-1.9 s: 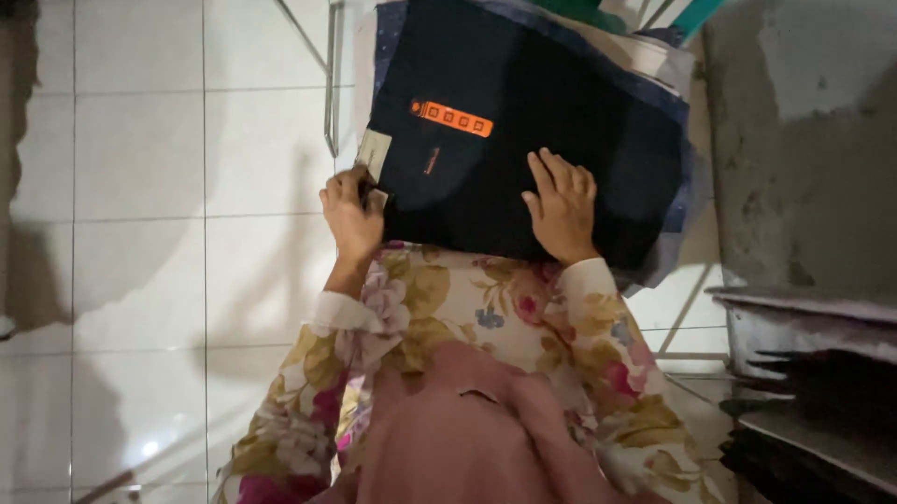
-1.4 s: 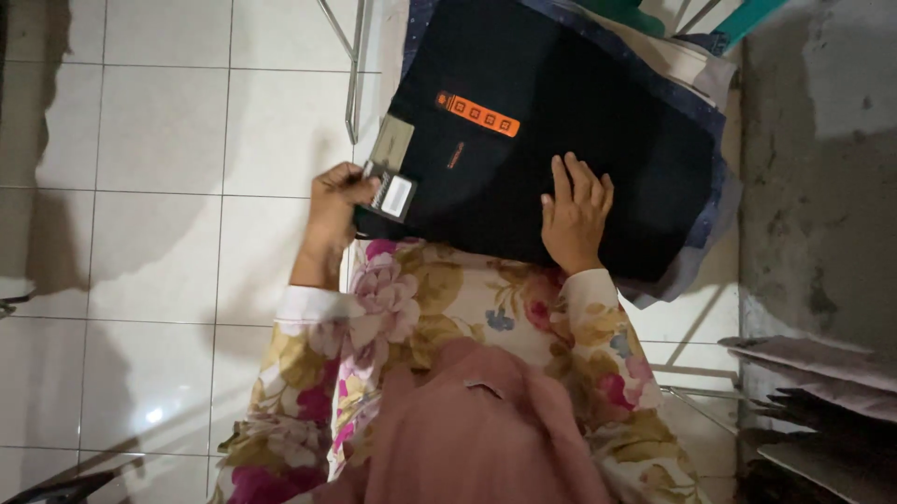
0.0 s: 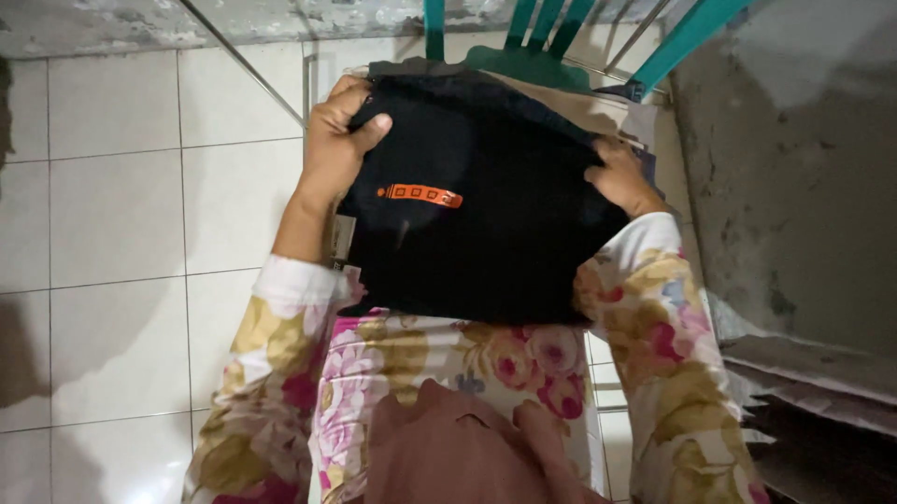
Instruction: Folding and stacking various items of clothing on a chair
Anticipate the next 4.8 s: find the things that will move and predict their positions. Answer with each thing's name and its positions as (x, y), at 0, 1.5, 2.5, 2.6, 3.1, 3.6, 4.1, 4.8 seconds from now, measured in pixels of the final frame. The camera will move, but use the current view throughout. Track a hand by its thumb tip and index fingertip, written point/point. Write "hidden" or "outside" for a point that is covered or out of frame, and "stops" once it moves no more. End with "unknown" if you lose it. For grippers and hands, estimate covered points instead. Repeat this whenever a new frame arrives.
black folded trousers: (474, 207) (508, 191) (492, 189) (491, 184) (494, 185) (496, 181) (501, 178) (508, 179)
left hand: (388, 125)/(390, 114) (359, 180)/(353, 182) (350, 193)/(344, 175) (355, 193)/(349, 186) (366, 202)/(359, 201) (364, 178)/(354, 173) (387, 179)/(370, 181) (395, 191)/(393, 186)
right hand: (593, 176)/(592, 151) (666, 264)/(661, 260) (483, 183)/(481, 174) (420, 218)/(417, 213) (389, 221)/(396, 215) (435, 202)/(436, 189) (411, 206)/(420, 200) (397, 202)/(414, 203)

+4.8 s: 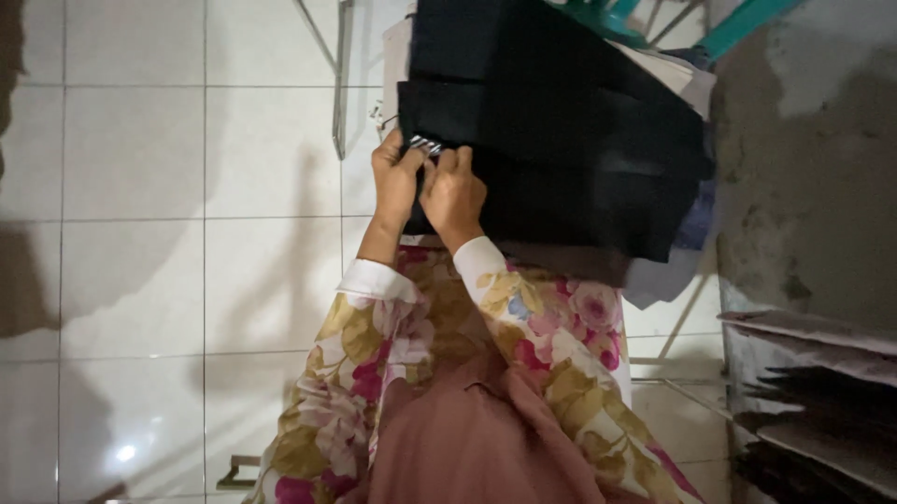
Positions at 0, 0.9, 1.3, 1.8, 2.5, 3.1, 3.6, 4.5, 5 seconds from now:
black folded trousers: (547, 140) (541, 130) (541, 129) (542, 129) (524, 148) (535, 152) (534, 145) (535, 140) (541, 140)
left hand: (427, 149)/(425, 143) (414, 135)/(415, 143) (413, 134)/(414, 144) (406, 135)/(405, 141) (484, 175)/(470, 177) (411, 177)/(404, 179) (386, 138)/(359, 127) (389, 138)/(386, 115) (385, 156)/(373, 156)
right hand: (426, 162)/(443, 163) (439, 164)/(444, 162) (479, 153)/(488, 156) (480, 161)/(486, 160) (512, 174)/(522, 153) (526, 173)/(527, 165) (506, 209)/(513, 177) (661, 153)/(653, 126) (697, 164)/(694, 183)

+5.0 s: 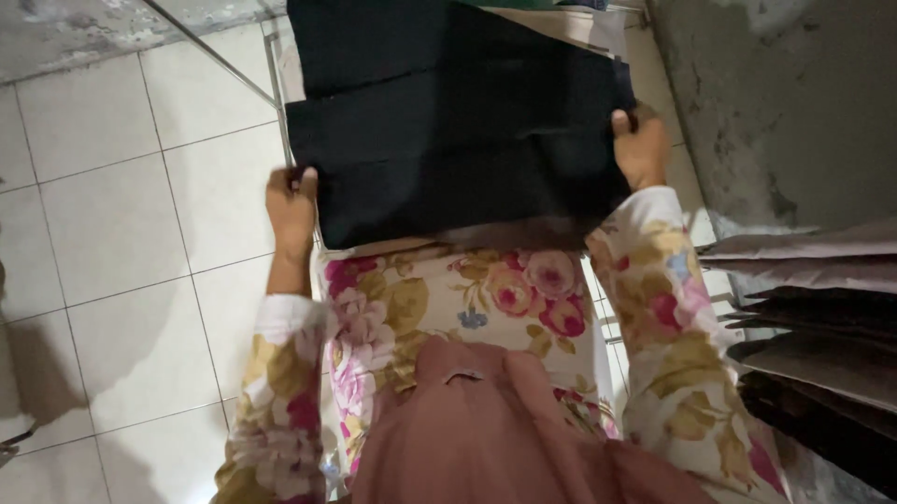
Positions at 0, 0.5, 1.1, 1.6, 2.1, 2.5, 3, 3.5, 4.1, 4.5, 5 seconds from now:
black folded trousers: (455, 119) (456, 118) (451, 142) (451, 142) (451, 142) (462, 139) (462, 134) (446, 145) stops
left hand: (312, 169)/(304, 171) (328, 206)/(310, 199) (422, 167)/(412, 128) (417, 179)/(391, 145) (344, 205)/(326, 176) (352, 146)/(343, 115) (358, 259)/(358, 254) (388, 157)/(363, 125) (415, 102)/(412, 56) (387, 68)/(354, 21) (436, 186)/(414, 144)
right hand: (622, 107)/(627, 127) (620, 160)/(628, 174) (409, 161)/(428, 125) (531, 144)/(556, 114) (575, 195)/(610, 162) (524, 123)/(512, 78) (577, 259)/(579, 257) (476, 164)/(482, 119) (433, 112)/(428, 69) (578, 94)/(596, 71) (510, 169)/(526, 123)

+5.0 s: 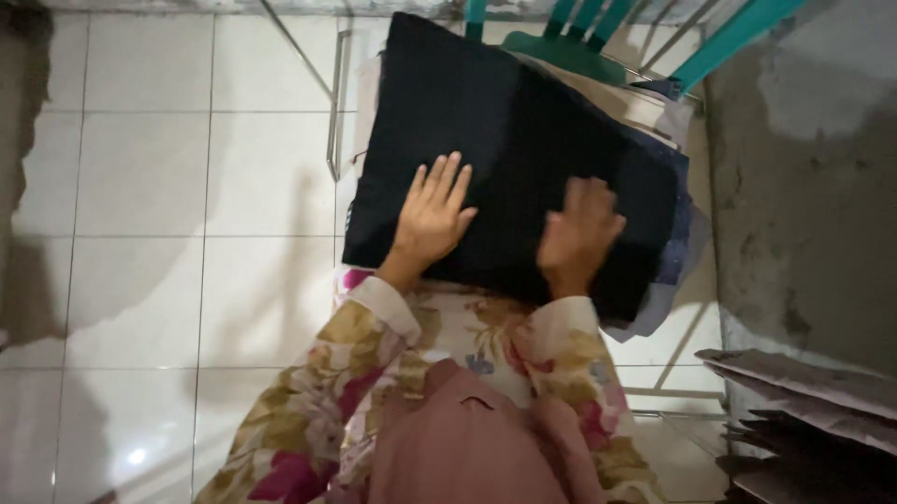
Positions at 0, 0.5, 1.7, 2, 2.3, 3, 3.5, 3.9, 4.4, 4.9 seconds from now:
black folded trousers: (507, 179) (507, 179) (507, 179) (507, 179) (507, 179) (507, 179) (507, 179) (507, 179) (488, 170) (491, 192)
white plastic clip hanger: hidden hidden hidden hidden hidden (340, 48) (347, 138) (342, 135) (328, 138) (343, 142)
left hand: (480, 209)/(470, 166) (397, 204)/(382, 162) unknown
right hand: (551, 211)/(575, 174) (488, 159)/(518, 121) (487, 157)/(498, 120) (486, 156)/(497, 119) (483, 150)/(493, 115) (477, 159)/(488, 126) (483, 159)/(493, 128) (391, 188)/(384, 168) (368, 61)/(366, 29) (358, 64)/(363, 50)

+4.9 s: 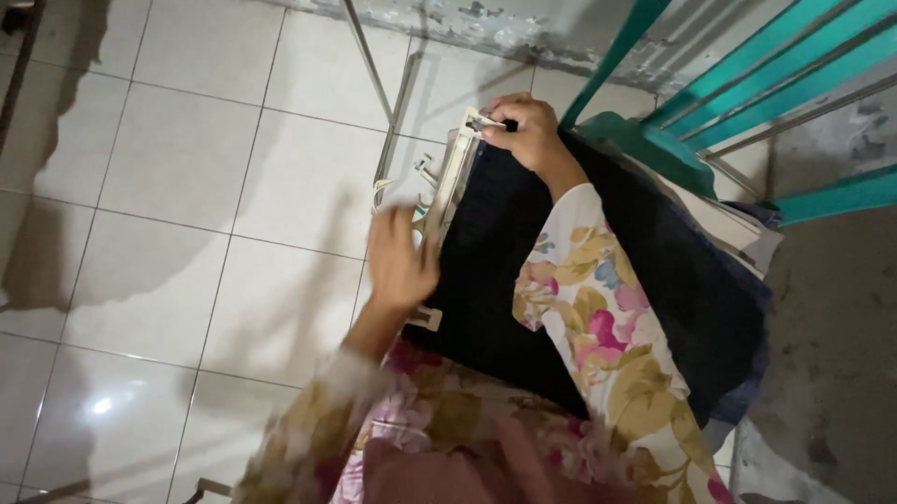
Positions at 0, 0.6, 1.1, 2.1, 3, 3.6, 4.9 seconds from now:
black folded trousers: (577, 287) (592, 288) (586, 305) (582, 310) (584, 312) (592, 299) (586, 280)
white plastic clip hanger: (443, 204) (430, 224) (438, 233) (430, 246) (434, 253) (437, 250) (452, 207)
left hand: (439, 224)/(416, 202) (448, 139)/(458, 139) (464, 122)/(475, 140) (479, 136)/(479, 155) (483, 146)/(484, 162) (494, 150)/(490, 163) (410, 283)/(421, 279)
right hand: (482, 135)/(490, 122) (521, 130)/(530, 107) (547, 171)/(537, 156) (529, 175)/(545, 180) (534, 177)/(543, 168) (524, 149)/(530, 146) (484, 288)/(503, 253)

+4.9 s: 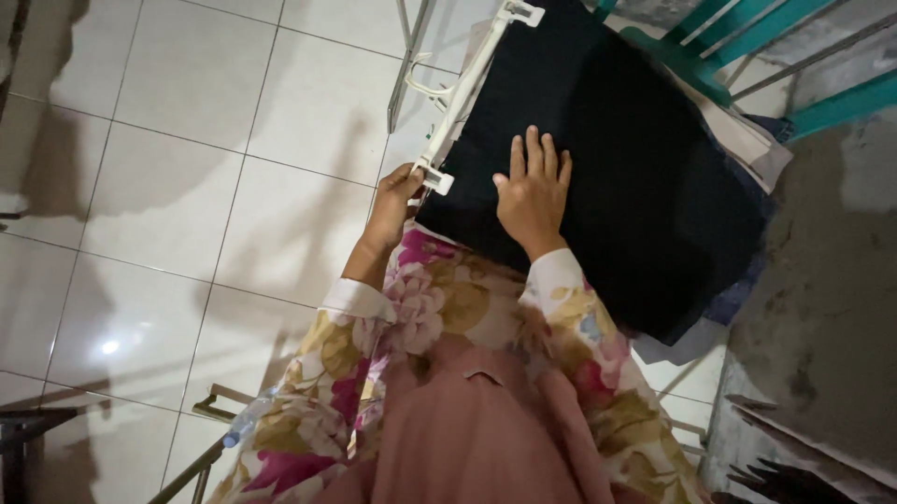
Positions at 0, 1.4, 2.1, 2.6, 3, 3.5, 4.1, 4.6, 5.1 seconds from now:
white plastic clip hanger: (464, 92) (463, 89) (462, 89) (461, 91) (455, 89) (454, 85) (461, 68) stops
left hand: (419, 172)/(429, 171) (427, 165)/(429, 172) (425, 159)/(425, 166) (420, 158)/(416, 175) (419, 156)/(414, 175) (420, 158)/(413, 173) (436, 190)/(433, 180) (444, 194)/(443, 186) (445, 196)/(442, 198)
right hand: (492, 176)/(514, 139) (455, 204)/(450, 184) (472, 218)/(478, 191) (459, 214)/(453, 216) (447, 214)/(441, 212) (427, 160)/(429, 162) (410, 157)/(417, 153) (405, 156)/(415, 157) (409, 165)/(423, 166)

